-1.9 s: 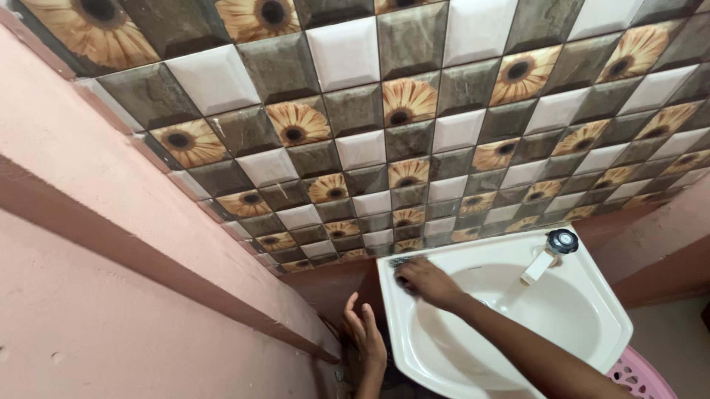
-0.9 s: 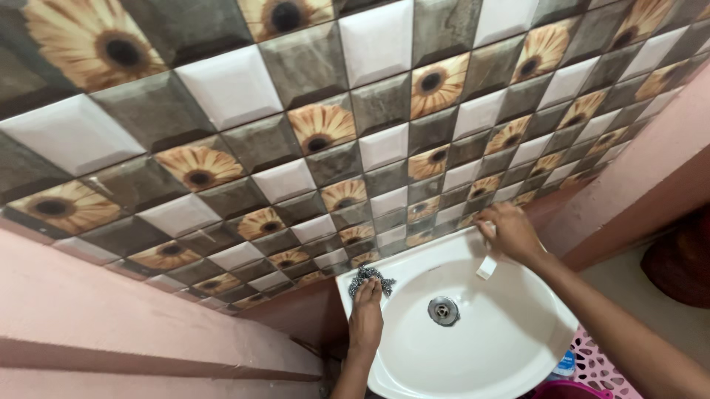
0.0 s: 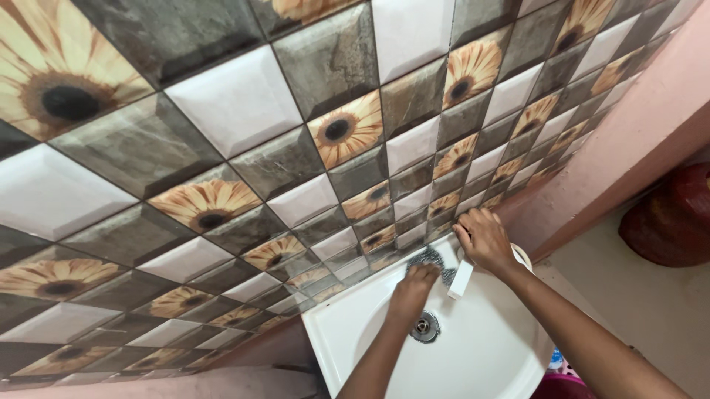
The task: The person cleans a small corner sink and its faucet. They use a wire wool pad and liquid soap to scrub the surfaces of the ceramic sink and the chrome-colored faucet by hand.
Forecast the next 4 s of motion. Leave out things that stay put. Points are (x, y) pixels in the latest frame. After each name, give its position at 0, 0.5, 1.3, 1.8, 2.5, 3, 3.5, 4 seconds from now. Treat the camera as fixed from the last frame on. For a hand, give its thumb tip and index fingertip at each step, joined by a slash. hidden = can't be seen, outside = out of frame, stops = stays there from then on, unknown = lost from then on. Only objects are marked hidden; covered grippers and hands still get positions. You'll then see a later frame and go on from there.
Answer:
steel wire wool pad: (428, 264) (445, 250) (372, 398) (325, 322) (444, 261) (453, 255) (332, 337) outside
left hand: (423, 286)/(437, 269) (444, 270)/(452, 262) outside/(376, 390) (325, 330)/(330, 313) (444, 280)/(455, 269) (451, 273)/(460, 266) (325, 347)/(338, 338) outside
right hand: (455, 228)/(463, 229) (456, 233)/(463, 233) (456, 231)/(463, 230) (456, 231)/(463, 230) (464, 232)/(470, 233) (468, 236)/(475, 237) (459, 233)/(465, 232) (462, 231)/(470, 229)

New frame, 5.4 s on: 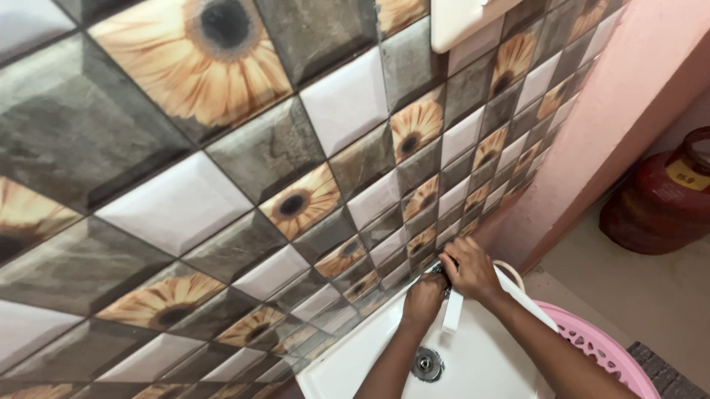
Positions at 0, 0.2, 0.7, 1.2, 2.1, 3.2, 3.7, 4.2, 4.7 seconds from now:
steel wire wool pad: (436, 275) (426, 281) (327, 374) outside outside (422, 379) (499, 394) outside outside
left hand: (441, 286)/(442, 284) (431, 295)/(437, 283) (330, 386)/(333, 372) outside outside (441, 396)/(424, 375) outside/(503, 395) outside outside
right hand: (442, 256)/(448, 254) (440, 255)/(447, 255) (432, 251)/(439, 250) (436, 247)/(443, 245) (434, 249)/(440, 248) stops

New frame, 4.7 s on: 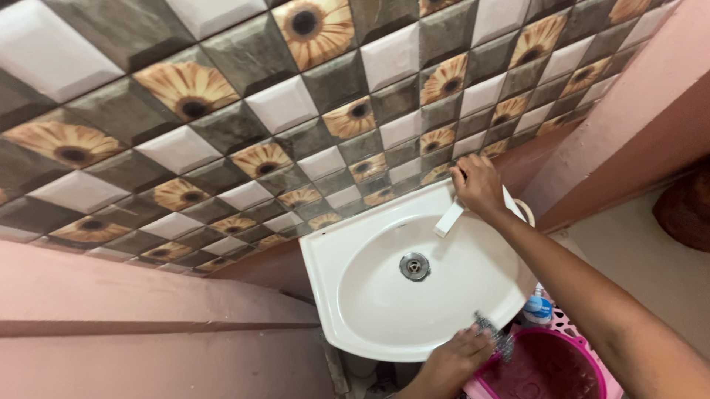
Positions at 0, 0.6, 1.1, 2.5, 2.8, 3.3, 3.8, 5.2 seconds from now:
steel wire wool pad: (494, 335) (521, 317) (351, 330) (438, 207) (445, 206) (459, 202) (355, 250) (358, 241)
left hand: (474, 360)/(490, 344) (509, 344)/(516, 326) (342, 353)/(346, 327) (429, 228)/(438, 207) (430, 225)/(445, 214) (448, 217)/(458, 210) (342, 265)/(351, 245) (353, 251)/(358, 237)

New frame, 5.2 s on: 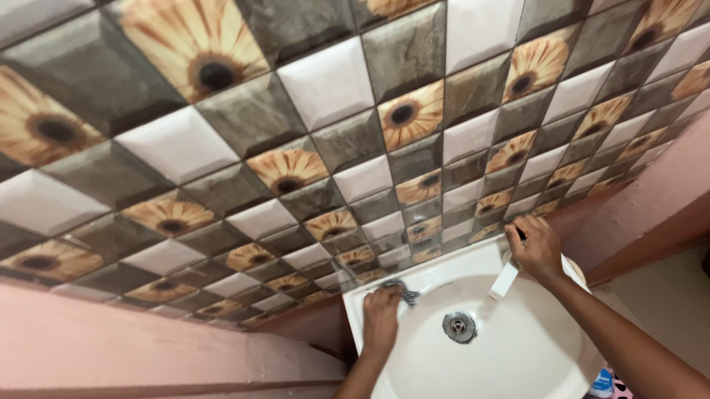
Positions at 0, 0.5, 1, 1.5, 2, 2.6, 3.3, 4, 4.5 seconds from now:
steel wire wool pad: (397, 290) (499, 253) (503, 253) (398, 298) (403, 391) (390, 350) (393, 297) (496, 256) (373, 304)
left hand: (392, 301)/(397, 286) (493, 273)/(500, 264) (492, 271)/(501, 258) (391, 311)/(397, 293) outside/(396, 386) (387, 364)/(385, 355) (390, 311)/(392, 299) (491, 273)/(497, 265) (375, 316)/(370, 308)

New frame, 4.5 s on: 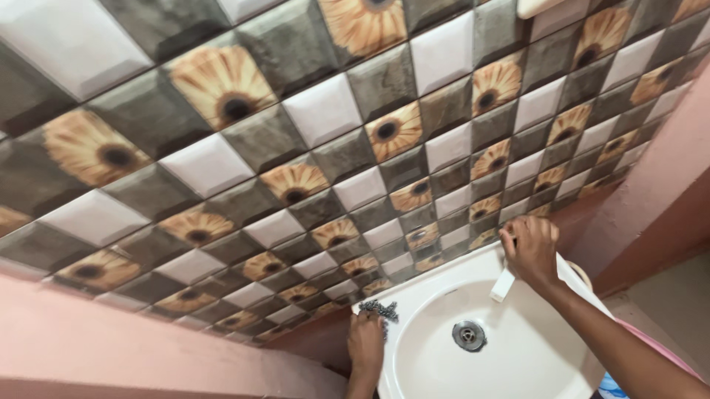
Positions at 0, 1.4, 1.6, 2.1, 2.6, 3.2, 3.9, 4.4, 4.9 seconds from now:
steel wire wool pad: (378, 310) (443, 274) (447, 275) (479, 264) (380, 297) (373, 313) (540, 380) (418, 374) (443, 355)
left hand: (381, 321)/(375, 314) (359, 330)/(340, 329) (360, 331)/(341, 327) (362, 334)/(343, 326) (353, 337)/(340, 326) (339, 359)/(333, 340) (353, 349)/(337, 340) (363, 345)/(346, 335) (364, 344)/(347, 333)
right hand: (501, 234)/(509, 230) (442, 286)/(445, 269) (428, 286)/(448, 270) (456, 272)/(480, 257) (372, 316)/(369, 302) (369, 336)/(373, 316) outside/(539, 381) (423, 382)/(420, 367) (449, 377)/(435, 357)

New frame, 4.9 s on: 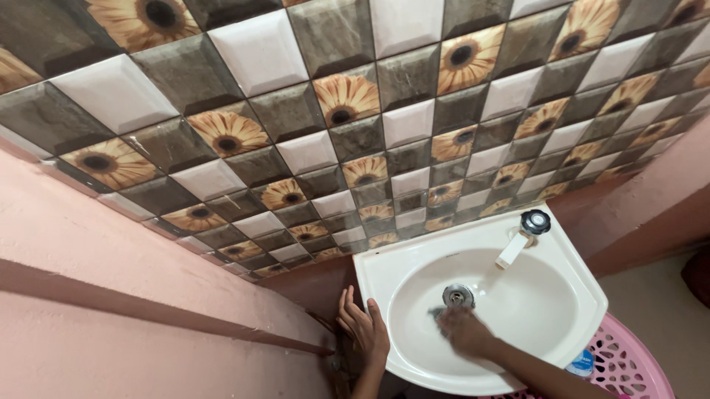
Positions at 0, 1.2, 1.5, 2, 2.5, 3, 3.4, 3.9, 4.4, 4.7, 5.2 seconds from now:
steel wire wool pad: (442, 319) (525, 298) (425, 345) (481, 348) (549, 325) (447, 282) (520, 346) (449, 253) (462, 270) (475, 264) (413, 321)
left hand: (371, 300)/(352, 288) (372, 293)/(355, 281) (373, 293)/(356, 281) (370, 293)/(353, 282) (370, 291)/(354, 280) (375, 289)/(357, 279) (376, 291)/(359, 282) (375, 290)/(358, 281) (380, 288)/(361, 280) stops
right hand: (446, 341)/(433, 321) (530, 316)/(529, 311) (442, 350)/(426, 335) (491, 355)/(488, 355) (556, 350)/(556, 345) (463, 305)/(441, 288) (513, 353)/(520, 349) (453, 244)/(457, 253) (464, 265)/(467, 270) (479, 259)/(487, 267) (414, 327)/(414, 316)

